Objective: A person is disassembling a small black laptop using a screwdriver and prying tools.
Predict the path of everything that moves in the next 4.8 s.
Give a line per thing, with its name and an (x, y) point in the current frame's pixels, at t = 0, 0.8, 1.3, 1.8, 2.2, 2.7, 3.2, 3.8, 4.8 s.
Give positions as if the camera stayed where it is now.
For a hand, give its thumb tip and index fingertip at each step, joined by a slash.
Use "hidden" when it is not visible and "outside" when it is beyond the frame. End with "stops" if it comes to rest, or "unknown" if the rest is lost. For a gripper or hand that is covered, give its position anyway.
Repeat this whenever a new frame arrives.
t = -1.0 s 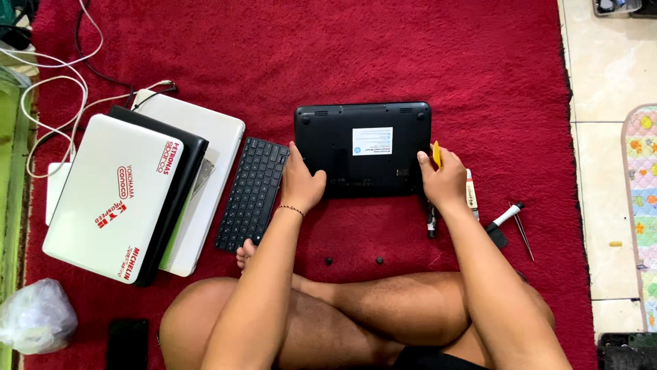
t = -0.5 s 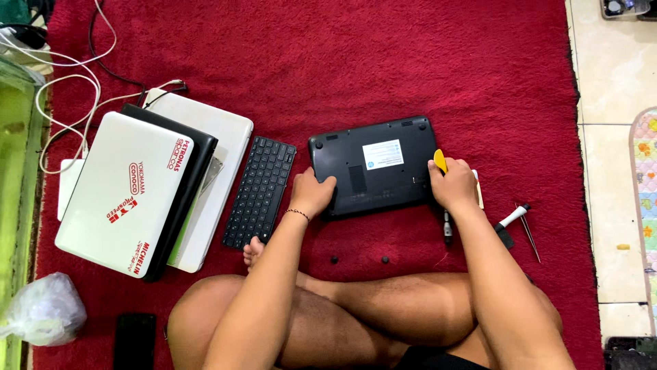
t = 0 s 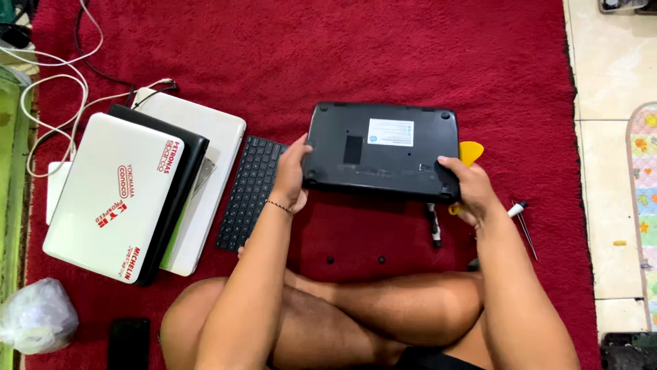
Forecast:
small black laptop: (382, 151) (337, 146) (364, 199) (376, 192) (371, 199) (368, 203) stops
black laptop bottom cover: (382, 151) (337, 145) (365, 202) (375, 192) (370, 199) (366, 199) (385, 162) (383, 146) (531, 163)
yellow plastic pry tool: (467, 162) (439, 199) (495, 173) (449, 187) (433, 194) (433, 193) (483, 179) (481, 172) (605, 241)
left hand: (313, 148)/(311, 132) (309, 149)/(296, 121) (356, 187)/(360, 156) (388, 170)/(385, 153) (342, 194)/(329, 174) (318, 205)/(299, 188) (304, 178)/(302, 161) (310, 170)/(306, 147) (445, 156)/(439, 124)
right hand: (435, 157)/(441, 169) (421, 210)/(445, 204) (474, 186)/(490, 181) (433, 183)/(439, 191) (423, 198)/(435, 202) (421, 207)/(435, 205) (449, 175)/(465, 164) (451, 168)/(467, 149) (567, 231)/(584, 224)

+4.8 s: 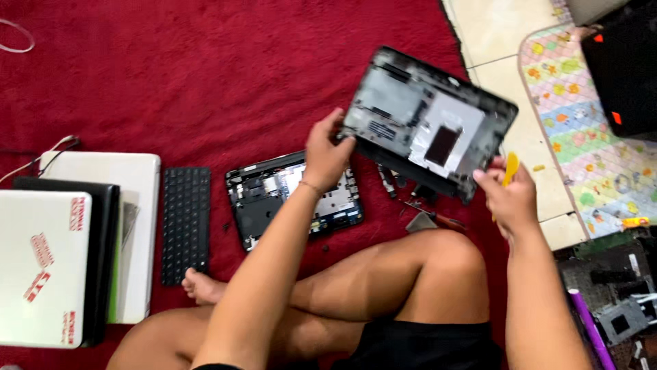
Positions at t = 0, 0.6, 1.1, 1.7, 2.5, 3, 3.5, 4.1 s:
black laptop bottom cover: (428, 121) (452, 169) (442, 163) stops
yellow plastic pry tool: (509, 173) (493, 228) (488, 174) (373, 171) (368, 203) stops
black and silver screwdriver: (388, 182) (388, 182) (380, 171) (291, 213) (360, 140) (357, 140) (360, 137) (364, 140)
left hand: (350, 138)/(337, 109) (388, 169)/(401, 132) (388, 182)/(356, 144) (278, 211)/(273, 205) (230, 195)/(228, 177) (225, 197)/(220, 176) (228, 200)/(225, 176) (237, 195)/(233, 174)
right hand: (478, 173)/(491, 162) (469, 229)/(484, 228) (482, 183)/(475, 168) (369, 176)/(385, 174) (342, 154)/(358, 160) (338, 159)/(350, 161) (342, 160)/(353, 161) (348, 164)/(359, 162)

